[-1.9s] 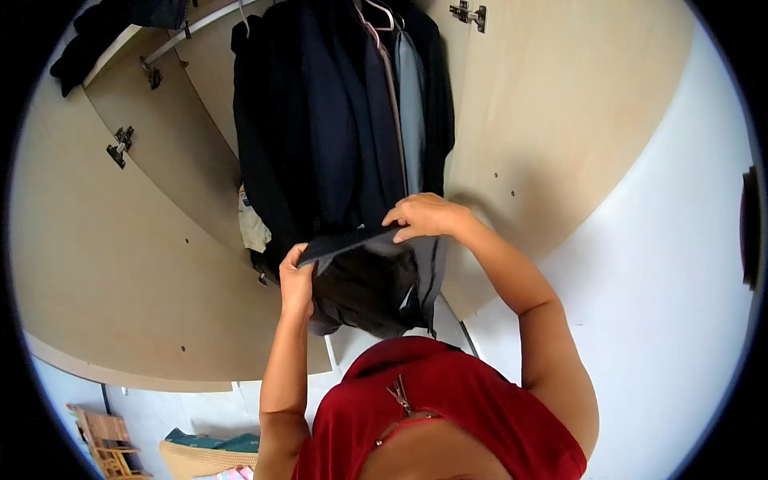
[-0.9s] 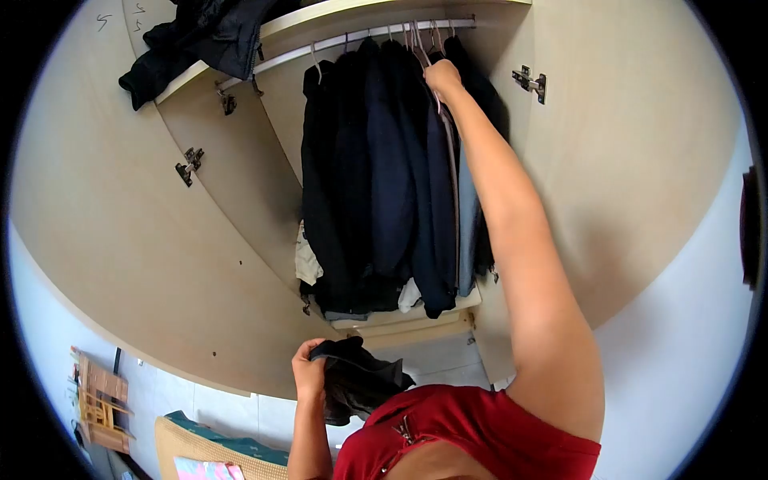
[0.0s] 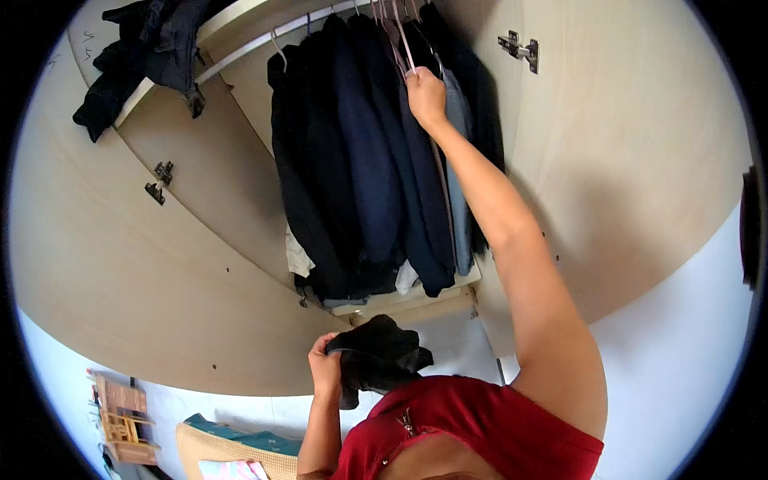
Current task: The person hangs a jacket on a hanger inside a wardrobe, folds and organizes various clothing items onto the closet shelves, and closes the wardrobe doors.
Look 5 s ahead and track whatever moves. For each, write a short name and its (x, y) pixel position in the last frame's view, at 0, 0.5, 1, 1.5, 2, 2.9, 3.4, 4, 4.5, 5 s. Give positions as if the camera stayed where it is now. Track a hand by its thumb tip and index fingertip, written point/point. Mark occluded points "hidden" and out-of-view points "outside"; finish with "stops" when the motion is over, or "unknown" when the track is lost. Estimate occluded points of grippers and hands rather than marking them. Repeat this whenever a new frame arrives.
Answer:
dark navy jacket with grey lining: (377, 355) (373, 358) (391, 357) (389, 350) (371, 343) (358, 343) (372, 356) (380, 353) (411, 356) (429, 331)
pink plastic hanger: (403, 42) (471, 204) (525, 264) (584, 284) (565, 275) (421, 320) (464, 361) (455, 376) (473, 321) (457, 293)
folded black trousers: hidden hidden (478, 270) (481, 294) (479, 318) (435, 372) (449, 395) (456, 411) (451, 384) (474, 354)
left hand: (340, 350)/(340, 335) (335, 345)/(336, 329) (359, 333)/(362, 318) (364, 302)/(372, 279) (355, 291)/(362, 267) (341, 283)/(342, 258) (366, 305)/(367, 281) (389, 298)/(381, 286) (415, 332)/(414, 315) (396, 336)/(392, 326)
right hand: (410, 71)/(412, 77) (476, 256)/(475, 256) (538, 345)/(531, 346) (593, 389)/(583, 389) (589, 388)/(579, 389) (506, 398)/(506, 400) (472, 380)/(464, 366) (459, 388)/(445, 383) (462, 323)/(454, 322) (453, 289)/(445, 282)

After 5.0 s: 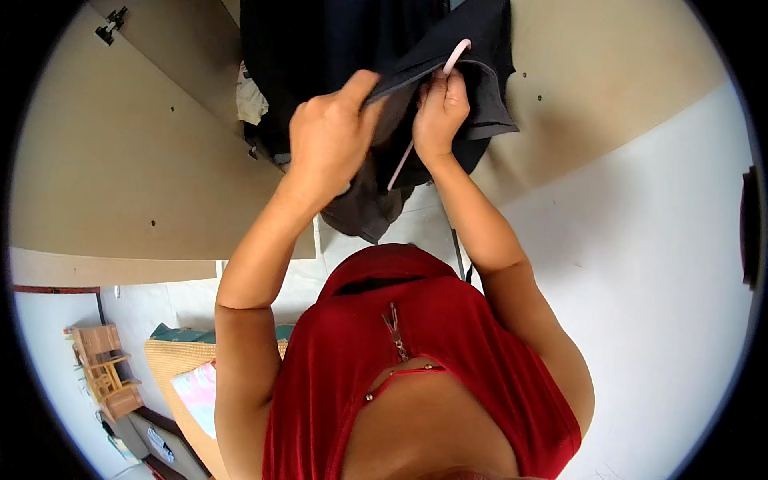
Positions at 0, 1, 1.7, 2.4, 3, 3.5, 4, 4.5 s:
dark navy jacket with grey lining: (414, 108) (356, 135) (338, 127) (333, 163) (478, 65) (516, 104) (496, 64) outside
pink plastic hanger: (444, 78) (451, 31) (358, 29) (381, 19) outside (561, 22) outside outside
folded black trousers: (462, 156) (444, 118) hidden hidden hidden hidden hidden hidden
light blue-grey garment: (422, 28) (422, 28) (422, 28) (422, 28) (422, 28) outside outside outside
left hand: (379, 93)/(373, 84) (223, 203)/(225, 223) (283, 168)/(278, 157) (310, 168)/(318, 165) (461, 5)/outside outside outside (370, 7)/(377, 4)
right hand: (439, 71)/(429, 66) (412, 33)/(437, 22) (341, 61)/(331, 47) (358, 87)/(353, 84) (528, 55)/(508, 52) (561, 93)/(544, 92) (526, 36)/(511, 37) outside

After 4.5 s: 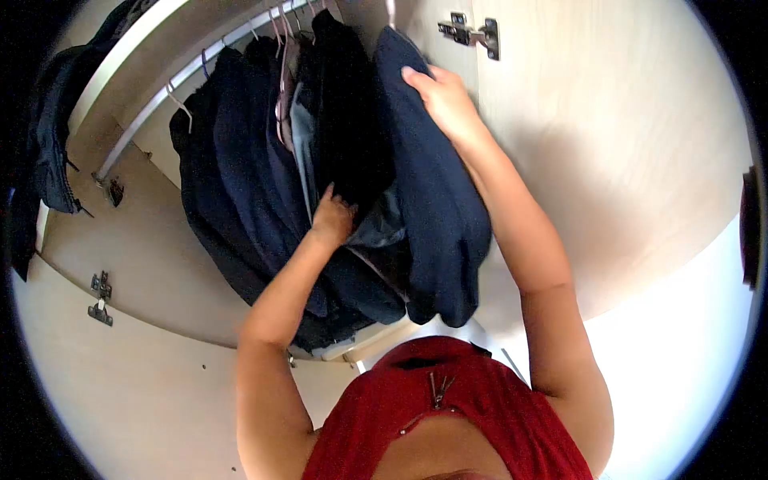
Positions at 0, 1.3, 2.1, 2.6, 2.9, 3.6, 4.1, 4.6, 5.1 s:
dark navy jacket with grey lining: (438, 192) (393, 128) (405, 130) (444, 219) stops
pink plastic hanger: (391, 17) outside outside stops
white jacket with black trim: outside outside outside outside outside outside hidden outside (417, 133)
light blue-grey garment: (314, 198) (345, 176) (365, 179) (192, 249) stops
left hand: (348, 220)/(353, 208) (386, 271)/(386, 263) (421, 313)/(432, 297) (397, 246)/(407, 215) (222, 50)/(198, 7) (190, 18)/outside (190, 14)/outside outside (364, 210)/(367, 186)
right hand: (405, 72)/(400, 82) (365, 25)/(382, 20) (366, 45)/(380, 8) (367, 35)/(366, 54) (374, 12)/(380, 18) outside unknown

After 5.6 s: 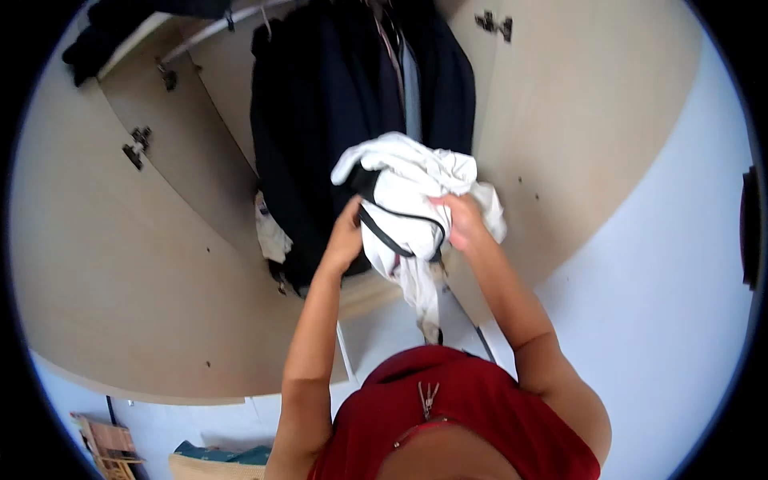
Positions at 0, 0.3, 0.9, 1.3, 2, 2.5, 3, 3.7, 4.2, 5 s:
white jacket with black trim: (410, 204) (402, 202) (386, 234) (394, 235) (387, 203) (361, 219) (366, 220) (365, 236) (369, 227) (368, 210)
left hand: (378, 215)/(374, 193) (344, 214)/(345, 193) (265, 173)/(251, 157) (286, 222)/(265, 215) (331, 227)/(332, 224) (277, 170)/(279, 170) (247, 184)/(249, 181) (248, 167)/(246, 165) (265, 208)/(248, 203) (375, 264)/(363, 258)
right hand: (431, 200)/(424, 175) (437, 194)/(427, 172) (461, 172)/(461, 184) (463, 157)/(447, 161) (429, 132)/(408, 133) (428, 149)/(414, 157) (420, 151)/(408, 157) (421, 199)/(418, 183) (422, 167)/(408, 168) (423, 144)/(396, 142)

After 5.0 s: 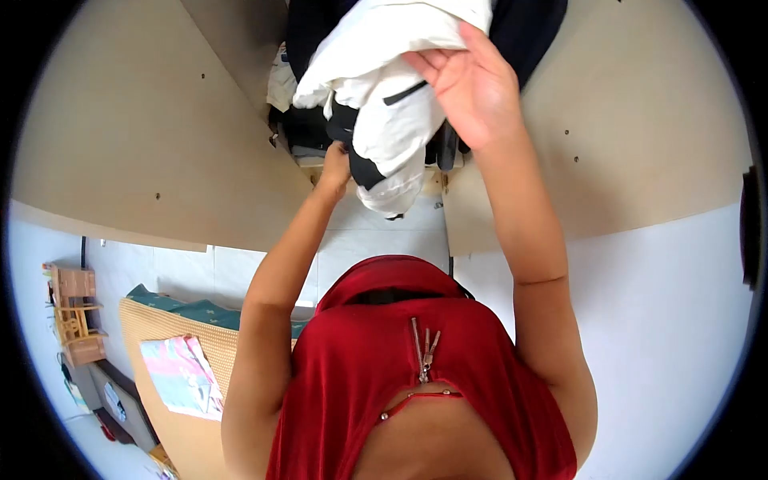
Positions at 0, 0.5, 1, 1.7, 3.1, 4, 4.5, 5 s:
white jacket with black trim: (384, 84) (472, 119) (500, 122) (427, 136) (384, 132) (376, 125) (328, 131) (299, 146)
left hand: (366, 146)/(359, 134) (382, 236)/(390, 214) (417, 174)/(402, 142) (322, 87)/(358, 94) (261, 20)/(287, 12) (246, 56)/(263, 51) (245, 119)/(237, 105) (198, 120)/(205, 109)
right hand: (467, 21)/(431, 4) (559, 62)/(530, 43) (607, 50)/(568, 18) (562, 99)/(534, 96) (448, 126)/(440, 129) (484, 125)/(483, 116) (478, 115)/(477, 107) (435, 124)/(431, 110)

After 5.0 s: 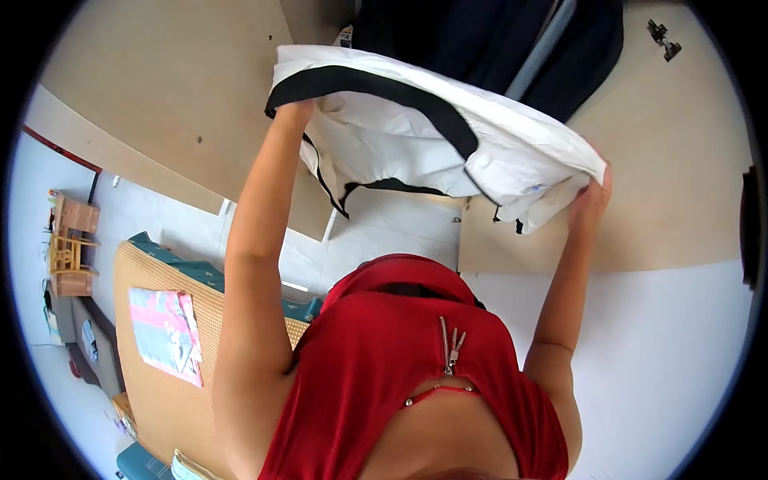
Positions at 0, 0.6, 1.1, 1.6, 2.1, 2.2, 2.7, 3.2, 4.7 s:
white jacket with black trim: (438, 132) (387, 151) (435, 191) (539, 203) (585, 223) (590, 223) (567, 210) (574, 205) (504, 179)
left hand: (293, 58)/(302, 49) (373, 54)/(392, 49) (457, 181)/(469, 155) (459, 258)/(469, 242) (460, 205)/(457, 169) (476, 214)/(476, 169) (435, 172)/(434, 174) (366, 170)/(364, 165) (491, 197)/(489, 176)
right hand: (592, 163)/(587, 147) (450, 225)/(432, 206) (454, 183)/(457, 148) (585, 155)/(579, 143) (679, 157)/(672, 159) (687, 156)/(675, 162) (700, 168)/(689, 168) (692, 190)/(682, 178) (562, 149)/(556, 136)

